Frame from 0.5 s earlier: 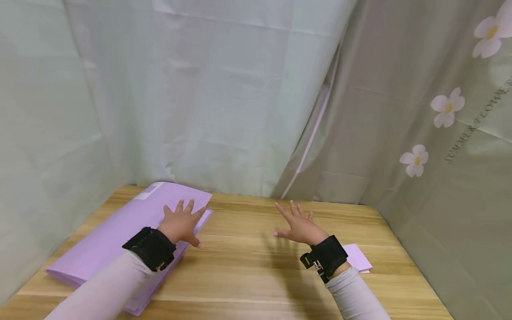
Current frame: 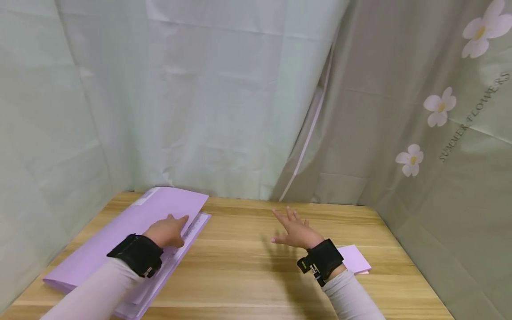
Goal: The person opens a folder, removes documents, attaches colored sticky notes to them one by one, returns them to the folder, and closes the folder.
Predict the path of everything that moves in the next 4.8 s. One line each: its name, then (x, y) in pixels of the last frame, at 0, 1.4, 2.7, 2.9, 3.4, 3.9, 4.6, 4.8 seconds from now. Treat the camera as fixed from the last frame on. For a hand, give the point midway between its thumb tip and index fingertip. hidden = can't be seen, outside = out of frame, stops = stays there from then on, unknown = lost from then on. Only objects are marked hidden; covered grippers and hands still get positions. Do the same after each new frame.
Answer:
purple folder: (133, 246) (164, 259) (224, 264) (222, 264) (215, 262) (212, 263) stops
stack of printed technical drawings: (166, 267) (186, 268) (261, 265) stops
left hand: (174, 231) (198, 208) (220, 180) (212, 178) (174, 179) (135, 197) (115, 233) (114, 237)

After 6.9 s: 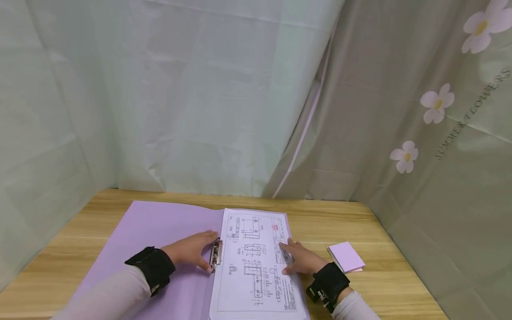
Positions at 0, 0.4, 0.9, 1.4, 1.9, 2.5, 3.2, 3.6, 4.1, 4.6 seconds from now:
purple folder: (202, 267) (202, 269) (202, 270) (202, 265) (201, 262) (202, 262) (201, 262) (192, 261) (177, 260) (158, 258)
stack of printed technical drawings: (254, 262) (254, 262) (254, 262) (254, 262) (254, 262) (254, 262) (254, 262) (247, 261) (236, 261) (242, 260)
left hand: (204, 253) (207, 255) (208, 255) (206, 259) (209, 238) (208, 228) (207, 234) (200, 232) (184, 233) (167, 234)

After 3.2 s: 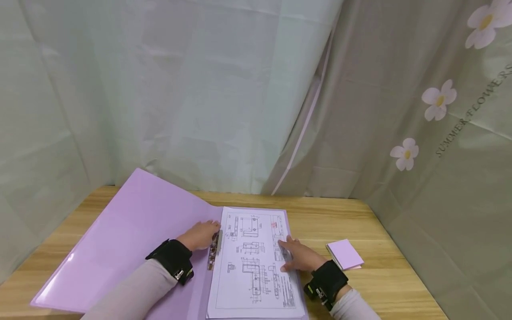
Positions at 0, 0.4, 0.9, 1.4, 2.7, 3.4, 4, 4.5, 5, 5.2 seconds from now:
purple folder: (199, 262) (190, 261) (174, 261) (155, 259) (99, 256) (86, 254) stops
stack of printed technical drawings: (253, 260) (246, 260) (235, 260) (240, 259) (268, 261) stops
left hand: (206, 233) (198, 231) (182, 233) (165, 233) (111, 230) (98, 227) (133, 220) (166, 220) (191, 232) (194, 234)
right hand: (271, 257) (263, 255) (252, 254) (258, 254) (284, 257) unknown

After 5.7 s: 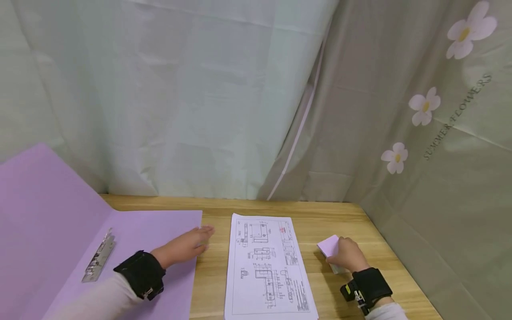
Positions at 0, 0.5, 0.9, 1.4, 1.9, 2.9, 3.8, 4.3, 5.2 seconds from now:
purple sticky note pad: (331, 248) (297, 239) (273, 246) (262, 247) (258, 241) (256, 244) (256, 249) stops
left hand: (201, 239) (232, 238) (253, 246) (248, 246) (237, 239) (246, 248) (246, 249) (238, 246) (236, 238)
right hand: (325, 255) (290, 245) (268, 250) (257, 250) (268, 235) (254, 244) stops

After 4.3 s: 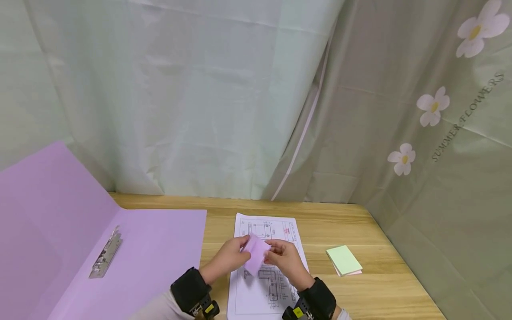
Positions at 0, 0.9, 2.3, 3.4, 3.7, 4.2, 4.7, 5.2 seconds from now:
purple sticky note pad: (258, 252) (258, 250) (264, 240) (316, 234) stops
single purple sticky note: (253, 247) (253, 243) (236, 225) (233, 233) (234, 233) (236, 233) (242, 229) (254, 241)
left hand: (241, 246) (239, 238) (225, 220) (226, 229) (227, 230) (229, 231) (237, 232) (244, 244)
right hand: (254, 249) (256, 245) (267, 244) (319, 239) (319, 239) (320, 235) (307, 234) (297, 234)

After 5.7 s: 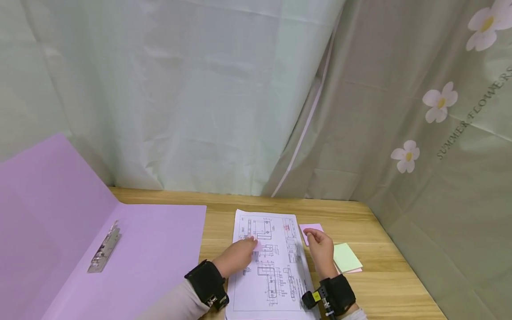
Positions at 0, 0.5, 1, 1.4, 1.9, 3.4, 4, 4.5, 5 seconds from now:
single purple sticky note: (256, 245) (255, 253) (252, 254) (249, 255) stops
left hand: (245, 248) (250, 258) (241, 257) (242, 260) (243, 261) (230, 257) (231, 256) (226, 254) (224, 254)
right hand: (298, 233) (298, 233) (284, 230) (246, 245) (239, 253) (247, 256) (264, 260) (300, 257) (327, 259)

